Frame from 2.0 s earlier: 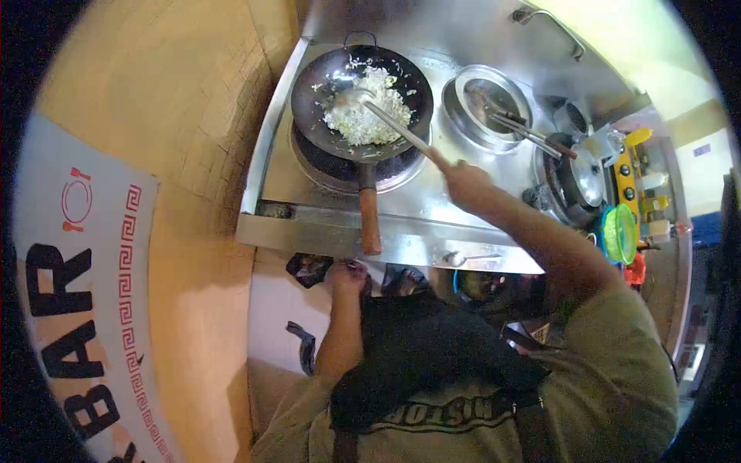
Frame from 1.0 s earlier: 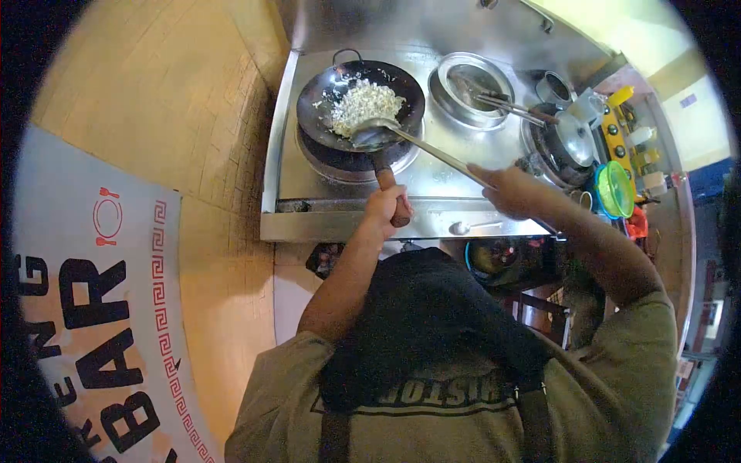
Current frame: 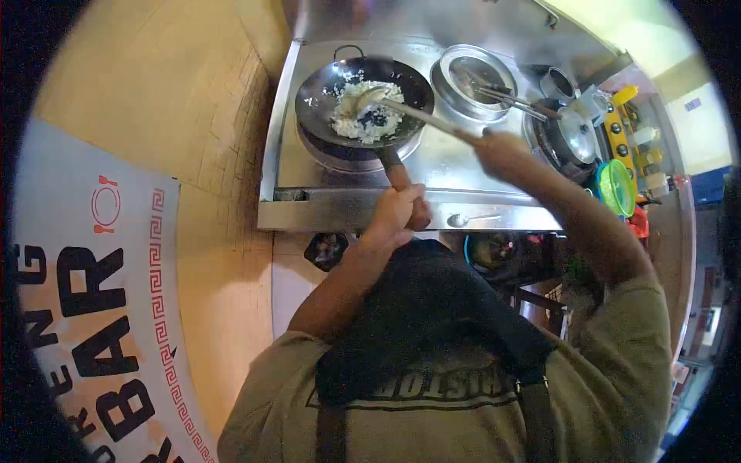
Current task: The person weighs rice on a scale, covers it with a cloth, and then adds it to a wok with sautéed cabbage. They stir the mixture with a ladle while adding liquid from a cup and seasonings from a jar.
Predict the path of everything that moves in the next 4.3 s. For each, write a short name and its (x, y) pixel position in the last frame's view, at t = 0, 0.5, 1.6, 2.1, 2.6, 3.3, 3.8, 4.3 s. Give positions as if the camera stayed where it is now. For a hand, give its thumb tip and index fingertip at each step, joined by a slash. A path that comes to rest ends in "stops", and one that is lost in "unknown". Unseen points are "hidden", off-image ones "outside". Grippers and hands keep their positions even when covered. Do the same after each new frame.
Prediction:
black wok with wooden handle: (365, 102) (355, 96) (358, 99) (366, 100) (355, 95) (350, 93) (352, 92) (355, 97)
long metal ladle: (428, 119) (419, 105) (393, 96) (444, 106) (410, 115) (401, 125) (401, 111) (393, 99)
left hand: (418, 186)/(415, 193) (394, 183)/(392, 186) (403, 175)/(401, 183) (415, 179)/(414, 187) (396, 179)/(394, 181) (396, 184)/(392, 183) (389, 179)/(389, 183) (402, 173)/(401, 181)
right hand: (484, 153)/(461, 129) (444, 142)/(440, 124) (415, 133)/(408, 115) (505, 136)/(478, 115) (432, 139)/(428, 128) (432, 147)/(425, 131) (429, 146)/(423, 124) (420, 135)/(414, 114)

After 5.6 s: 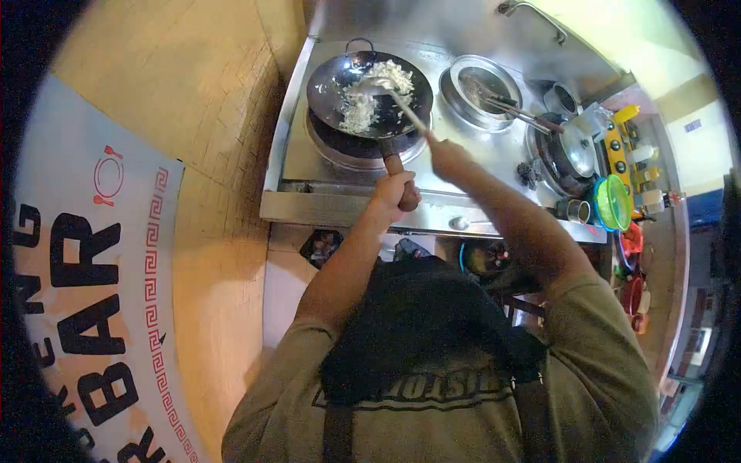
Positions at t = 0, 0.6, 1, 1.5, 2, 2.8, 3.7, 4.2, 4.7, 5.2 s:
long metal ladle: (412, 117) (436, 106) (407, 119) (414, 129) (416, 115) (416, 112) (433, 118) (424, 98) (422, 119) (405, 89)
left hand: (411, 173)/(409, 179) (412, 180)/(410, 181) (409, 185)/(405, 184) (407, 180)/(403, 180) (404, 177)/(401, 180) (395, 173)/(400, 180) (427, 184)/(423, 194) (402, 178)/(401, 180) (418, 183)/(414, 186) (407, 175)/(405, 179)
right hand: (440, 156)/(434, 136) (469, 135)/(460, 121) (429, 141)/(426, 131) (440, 145)/(439, 150) (440, 135)/(443, 137) (448, 140)/(440, 121) (484, 159)/(461, 131) (458, 139)/(444, 114) (460, 162)/(443, 134) (430, 131)/(420, 107)

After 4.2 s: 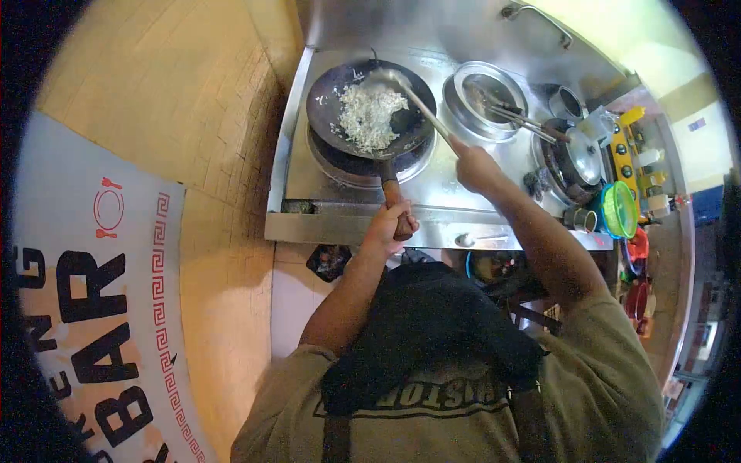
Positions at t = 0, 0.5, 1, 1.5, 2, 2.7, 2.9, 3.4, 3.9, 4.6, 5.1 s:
long metal ladle: (428, 116) (426, 140) (408, 107) (459, 122) (427, 129) (427, 133) (415, 134) (424, 141) (394, 116) (411, 121) (445, 138)
left hand: (407, 201)/(406, 203) (423, 209)/(420, 211) (412, 200)/(410, 203) (424, 199)/(423, 207) (407, 202)/(403, 202) (407, 202)/(403, 201) (405, 201)/(402, 203) (403, 200)/(401, 204) (403, 200)/(401, 203) (420, 196)/(418, 203) (429, 205)/(428, 212)
right hand: (464, 159)/(449, 133) (466, 185)/(449, 155) (435, 151)/(424, 125) (520, 150)/(490, 127) (447, 152)/(442, 134) (455, 156)/(463, 162) (442, 152)/(452, 156) (452, 161)/(463, 169) (429, 150)/(425, 134) (443, 164)/(432, 139) (470, 164)/(458, 144)

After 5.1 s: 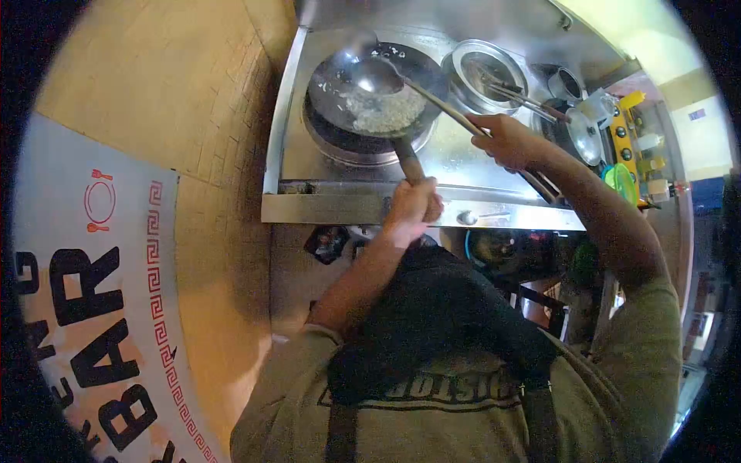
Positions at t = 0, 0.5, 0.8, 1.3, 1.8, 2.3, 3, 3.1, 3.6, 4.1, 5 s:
long metal ladle: (449, 111) (410, 105) (412, 110) (411, 128) (412, 115) (401, 133) hidden hidden hidden hidden (396, 136)
clear seasoning jar: hidden hidden hidden hidden hidden hidden (632, 324) (635, 327) (636, 318) (607, 300) (635, 287)
left hand: (433, 180)/(432, 188) (396, 216)/(407, 218) (369, 234)/(382, 237) (389, 228)/(388, 232) (407, 185)/(413, 191) (399, 178)/(418, 183) (565, 264)/(551, 266) (583, 257)/(569, 256) (640, 313)/(636, 307) (617, 287)/(609, 300) (643, 269)/(642, 275)
right hand: (475, 138)/(462, 118) (418, 122)/(417, 115) (418, 129)/(417, 122) (440, 155)/(432, 128) (439, 164)/(441, 151) (505, 216)/(501, 203) (632, 317)/(635, 323) (634, 320)/(638, 327) (637, 324)/(641, 318) (628, 330)/(636, 322) (621, 306)/(621, 309)

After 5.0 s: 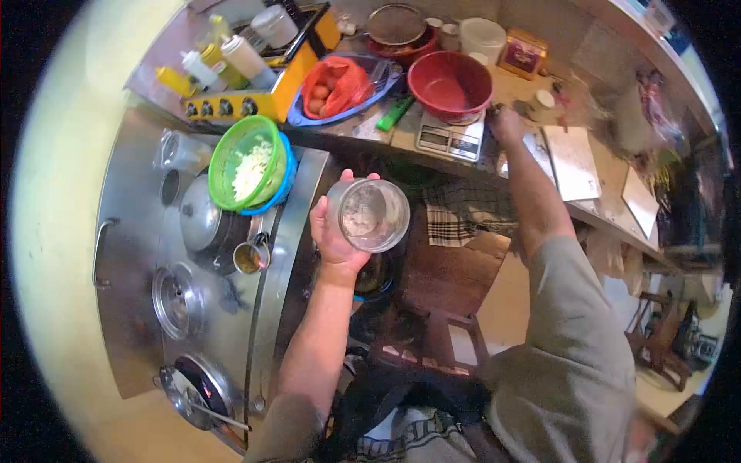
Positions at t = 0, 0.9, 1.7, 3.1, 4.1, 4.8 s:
clear seasoning jar: (368, 214) (202, 389) (201, 439) (211, 445) (197, 432) (196, 435)
small teal plastic spoon: (494, 111) (196, 413) (191, 454) (166, 428) (185, 451) (180, 454)
left hand: (315, 202)/(350, 175) (183, 394)/(179, 374) (198, 447)/(191, 435) (210, 457)/(204, 444) (192, 442)/(187, 429) (193, 445)/(187, 432)
right hand: (492, 117)/(500, 114) (220, 401)/(211, 392) (203, 437)/(203, 436) (177, 411)/(174, 410) (204, 430)/(203, 429) (199, 433)/(198, 432)

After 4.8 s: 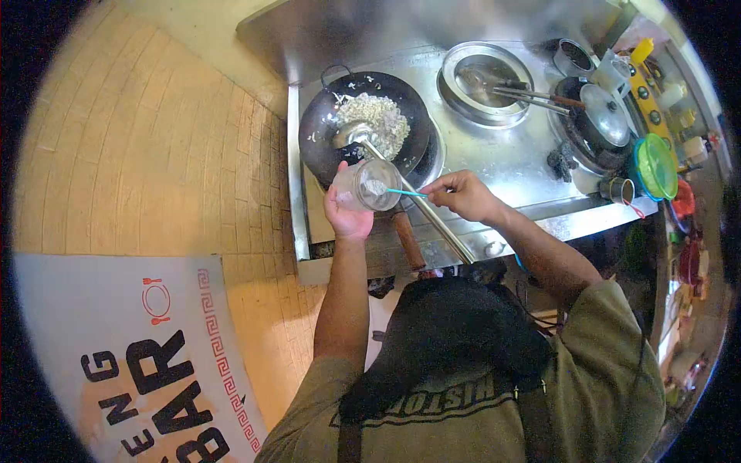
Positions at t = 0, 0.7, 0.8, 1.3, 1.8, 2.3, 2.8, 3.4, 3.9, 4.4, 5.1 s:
long metal ladle: (409, 191) (409, 191) (409, 191) (409, 191) (409, 191) (409, 191) (409, 191) (409, 191) (409, 191) (409, 191) (448, 184)
clear seasoning jar: (368, 185) (353, 183) (337, 187) (303, 253) (542, 219) (660, 273) (673, 308) (681, 320) (684, 320) hidden hidden
round jar lid: hidden hidden hidden hidden hidden (675, 308) (685, 309) (687, 328) (687, 318) hidden hidden
small teal plastic spoon: (401, 192) (397, 174) (397, 151) (408, 132) (690, 264) (708, 308) (708, 308) (708, 308) (708, 308) hidden hidden
left hand: (329, 187)/(346, 163) (315, 188)/(330, 166) (304, 196)/(317, 173) (282, 265)/(294, 243) (542, 213)/(550, 194) (665, 261)/(662, 269) (671, 290)/(667, 304) (684, 307)/(680, 311) (665, 324)/(672, 306) (570, 315)/(560, 312) (400, 260)/(408, 258)
right hand: (432, 200)/(422, 195) (433, 185)/(425, 181) (432, 162)/(424, 160) (435, 147)/(426, 141) (671, 284)/(676, 276) (674, 306)/(679, 310) (679, 317)/(688, 302) (687, 326)/(692, 319) (684, 313)/(689, 315) (646, 311)/(649, 297) (458, 209)/(446, 177)

